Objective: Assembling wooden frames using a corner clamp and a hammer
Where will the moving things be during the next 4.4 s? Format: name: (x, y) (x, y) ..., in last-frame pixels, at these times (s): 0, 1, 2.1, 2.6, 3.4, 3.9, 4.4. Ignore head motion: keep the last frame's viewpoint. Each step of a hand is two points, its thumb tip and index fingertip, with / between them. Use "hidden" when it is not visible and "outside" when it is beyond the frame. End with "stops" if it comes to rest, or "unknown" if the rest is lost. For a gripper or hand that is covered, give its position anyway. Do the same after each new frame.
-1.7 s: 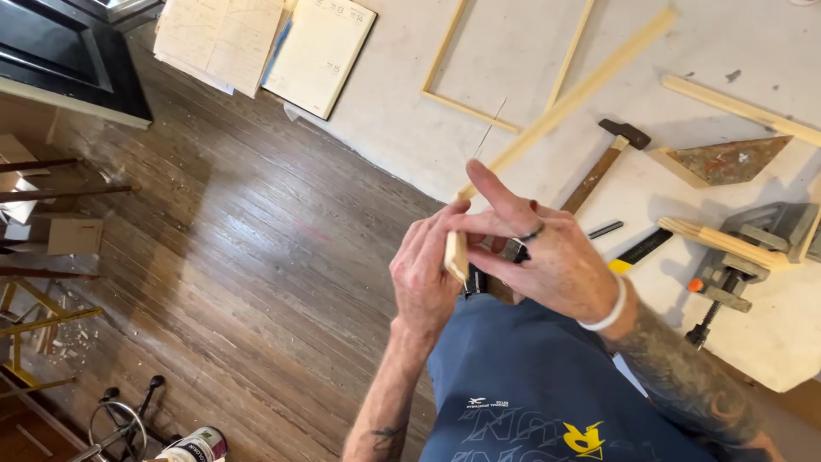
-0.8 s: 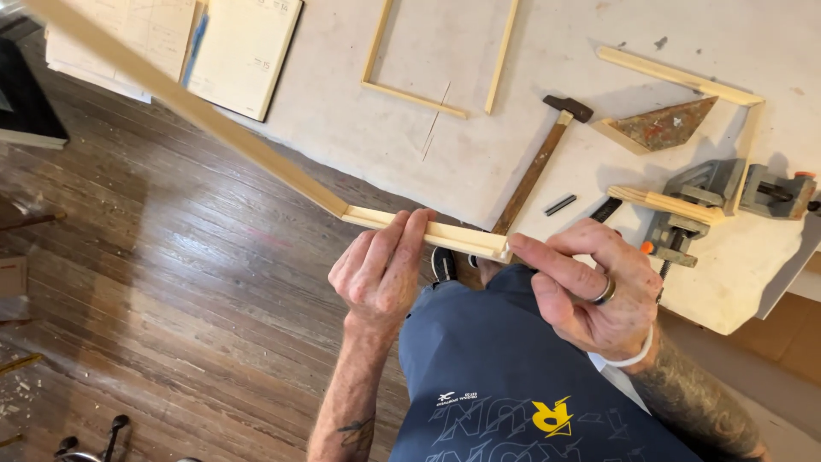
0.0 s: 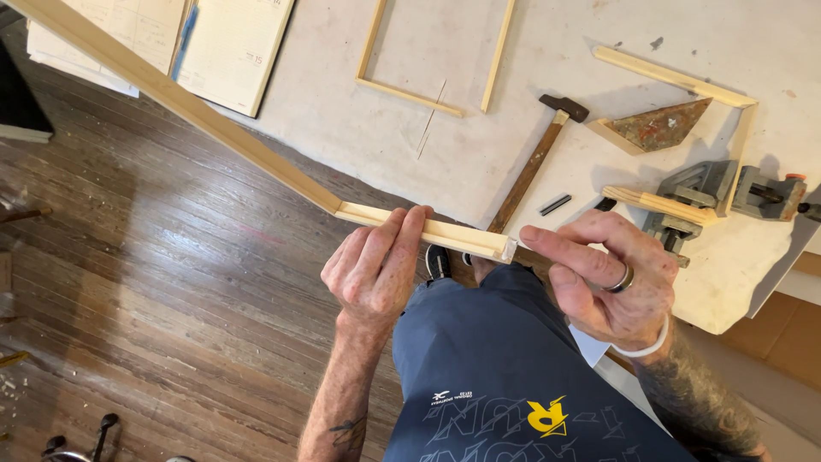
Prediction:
L-shaped wooden frame half: (339, 209) (335, 213) (333, 215) (329, 214) (348, 213) (394, 212) (420, 197)
left hand: (422, 204)/(418, 209) (423, 209)/(419, 212) (417, 212)/(418, 214) (416, 212)/(415, 213) (419, 217)/(427, 214) (437, 207)/(432, 210) (461, 197)/(455, 202)
right hand: (559, 259)/(535, 235) (553, 259)/(522, 243) (559, 292)/(531, 254) (583, 309)/(559, 256) (519, 319)/(509, 257) (654, 142)/(677, 118) (634, 167)/(674, 138)

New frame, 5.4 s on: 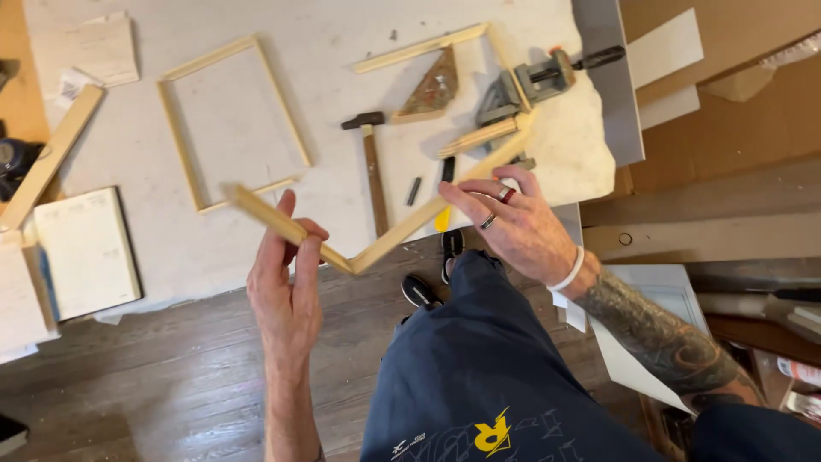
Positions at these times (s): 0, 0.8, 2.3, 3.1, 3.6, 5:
L-shaped wooden frame half: (354, 267) (410, 137) (378, 162) (382, 147) (382, 147) (390, 131)
L-shaped wooden frame half: (485, 28) (485, 28) (485, 28) (487, 13) (489, 12) outside
paint-stained triangular block: (432, 89) (432, 89) (432, 89) (487, 78) (497, 85) (493, 95)
wooden-handled hammer: (375, 176) (365, 173) (328, 188) stops
left hand: (314, 237)/(291, 197) (372, 197)/(356, 186) (391, 157)/(367, 152) (472, 86)/(471, 74) (483, 83)/(482, 78) (468, 137)/(465, 120)
right hand: (474, 202)/(443, 186) (520, 98)/(508, 85) (524, 58)/(520, 55) (500, 47)/(509, 30) (505, 46)/(509, 29) (500, 128)/(494, 110)

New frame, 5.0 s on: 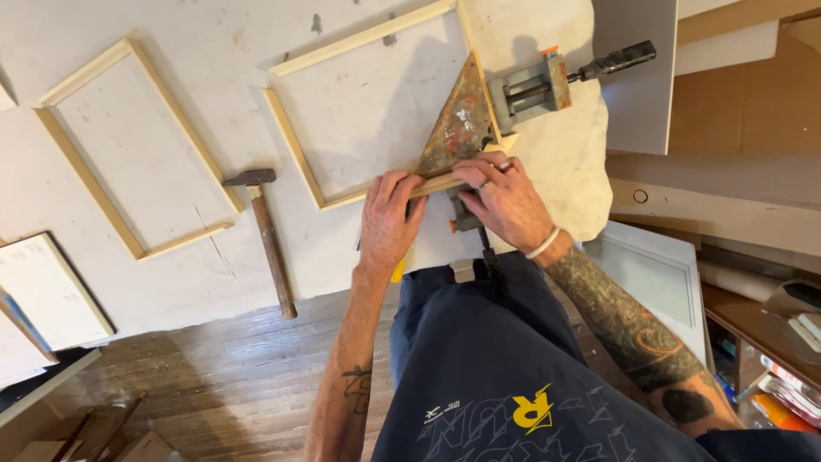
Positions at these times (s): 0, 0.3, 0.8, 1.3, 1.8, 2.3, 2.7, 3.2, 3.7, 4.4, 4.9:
paint-stained triangular block: (462, 124) (462, 124) (462, 124) (462, 124) (462, 124) (462, 124) (462, 124) (461, 119) (463, 119) (471, 115) (474, 112)
short wooden spacer strip: (443, 184) (430, 191) (481, 169) (480, 175) (477, 172) (473, 178) (476, 170) (478, 166) (479, 164) (485, 163) (488, 159)
left hand: (424, 197)/(419, 180) (414, 225)/(395, 231) (452, 184)/(470, 167) (447, 185)/(471, 164) (448, 181)/(473, 164) (447, 184)/(466, 171) (469, 183)/(477, 168) (478, 180)/(481, 170) (479, 182)/(482, 170) stops
right hand: (463, 192)/(452, 175) (460, 197)/(461, 198) (497, 253)/(509, 236) (520, 202)/(533, 186) (506, 170)/(508, 149) (509, 169)/(507, 154) (519, 259)/(531, 243) (485, 294)/(502, 281) (486, 283)/(481, 276) (483, 280)/(478, 276) (484, 279)/(473, 273)

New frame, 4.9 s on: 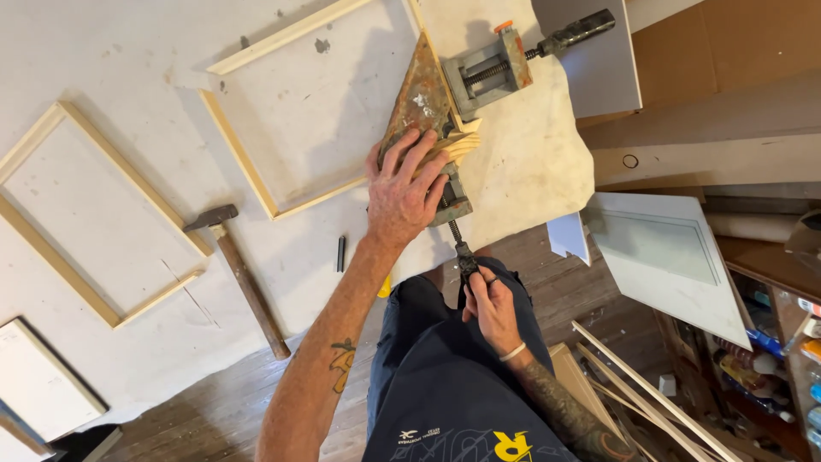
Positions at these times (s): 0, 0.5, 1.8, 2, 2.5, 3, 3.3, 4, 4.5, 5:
L-shaped wooden frame half: (275, 217) (296, 236) stops
paint-stained triangular block: (421, 100) (434, 114) (436, 100) (438, 97) (439, 98) (440, 95) (438, 94) (437, 103) (442, 107) (451, 137)
short wooden spacer strip: (452, 149) (465, 164) (484, 133) (487, 135) (487, 139) (491, 138) (491, 139) (488, 145) (479, 163) (469, 184)
gray metal corner clamp: (459, 91) (472, 108) (471, 118) (471, 119) (473, 115) (472, 111) (471, 109) (475, 112) (483, 111) (487, 111)
left hand: (447, 170)/(446, 154) (460, 187)/(466, 157) (464, 177)/(465, 152) (466, 179)/(469, 150) (470, 177)/(469, 150) (472, 175)/(470, 151) (473, 174)/(472, 150) (477, 178)/(479, 151) (493, 186)/(484, 161) (464, 187)/(443, 112)
right hand: (476, 276)/(463, 271) (519, 200)/(516, 212) (596, 78)/(575, 67) (583, 41)/(594, 70) (593, 33)/(581, 56) (608, 60)/(597, 45) (596, 41)/(597, 64) (568, 89)/(584, 70) (565, 89)/(582, 79) (528, 263)/(508, 280)

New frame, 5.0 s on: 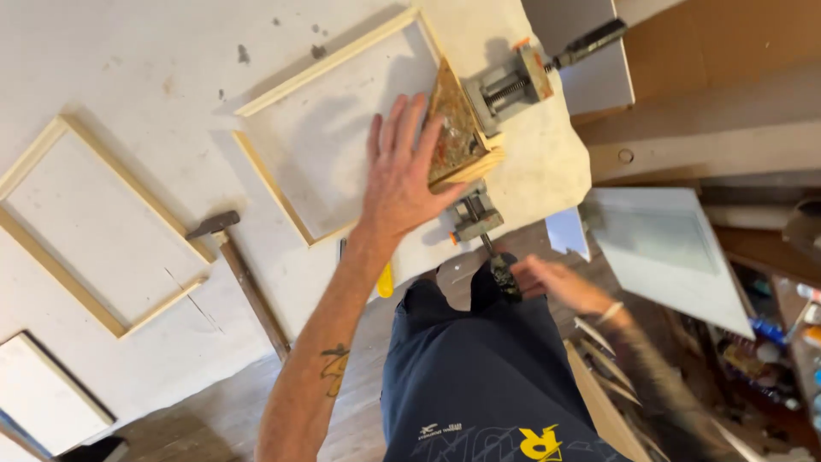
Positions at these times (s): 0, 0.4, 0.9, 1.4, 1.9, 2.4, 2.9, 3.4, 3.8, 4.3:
L-shaped wooden frame half: (310, 243) (310, 243) (310, 243) (310, 243) (298, 230) (294, 220) (291, 217) (293, 215) (295, 211) (291, 197)
short wooden spacer strip: (472, 171) (472, 171) (472, 171) (469, 170) (461, 177) (455, 171) (445, 176) stops
left hand: (466, 184)/(443, 112) (526, 306)/(534, 260) (494, 242)/(462, 182) (461, 185)/(415, 141) (401, 212)/(395, 195) (394, 204)/(393, 205) (395, 204)/(390, 194) (389, 204)/(394, 194) (388, 204)/(391, 193) (382, 197)/(387, 191)
right hand: (531, 258)/(512, 275) (673, 265)/(581, 222) (573, 261)/(569, 237) (497, 253)/(497, 268) (447, 222)/(488, 161) (445, 208)/(481, 153) (447, 203)/(471, 160) stops

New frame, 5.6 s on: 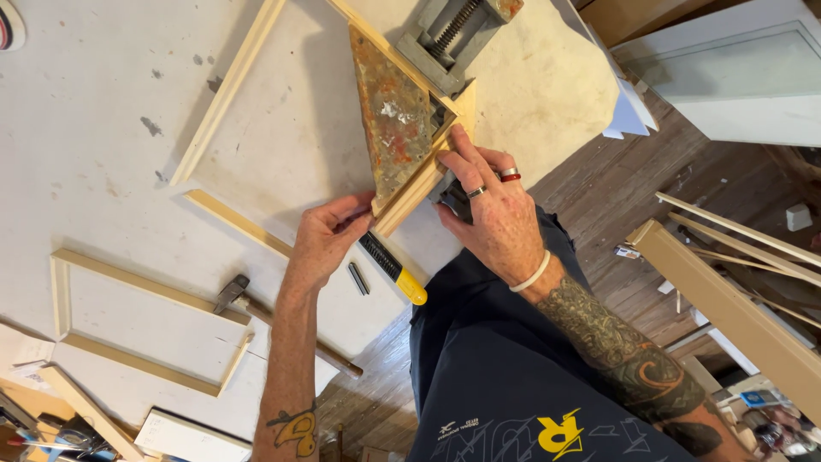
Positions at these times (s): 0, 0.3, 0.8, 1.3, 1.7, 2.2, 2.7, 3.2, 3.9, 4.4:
L-shaped wooden frame half: (287, 252) (288, 254) (301, 263) (328, 269) (328, 272) (325, 272) (322, 270) (334, 259) (329, 264) (354, 257)
paint-stained triangular block: (393, 115) (393, 115) (393, 115) (393, 115) (393, 115) (393, 115) (393, 115) (384, 91) (381, 93) (377, 86)
short wooden spacer strip: (414, 191) (412, 190) (416, 190) (429, 178) (425, 183) (425, 182) (433, 171) (453, 142) (463, 131) (472, 130)
gray metal corner clamp: (432, 63) (432, 63) (432, 63) (432, 63) (432, 63) (432, 63) (432, 63) (432, 63) (432, 63) (410, 67)
left hand: (372, 217)/(375, 197) (374, 216)/(378, 194) (351, 206)/(352, 179) (414, 219)/(409, 201) (402, 219)/(402, 209) (399, 215)/(401, 203) (428, 195)/(429, 173) (446, 168)/(450, 138) (449, 161)/(455, 123) (456, 159)/(461, 124)
right hand: (444, 206)/(441, 156) (443, 208)/(444, 156) (440, 212)/(446, 152) (445, 212)/(448, 154) (446, 212)/(450, 154) (446, 207)/(445, 152) (448, 211)/(451, 144) (445, 204)/(459, 140) (474, 215)/(496, 158) (510, 257)/(523, 220)

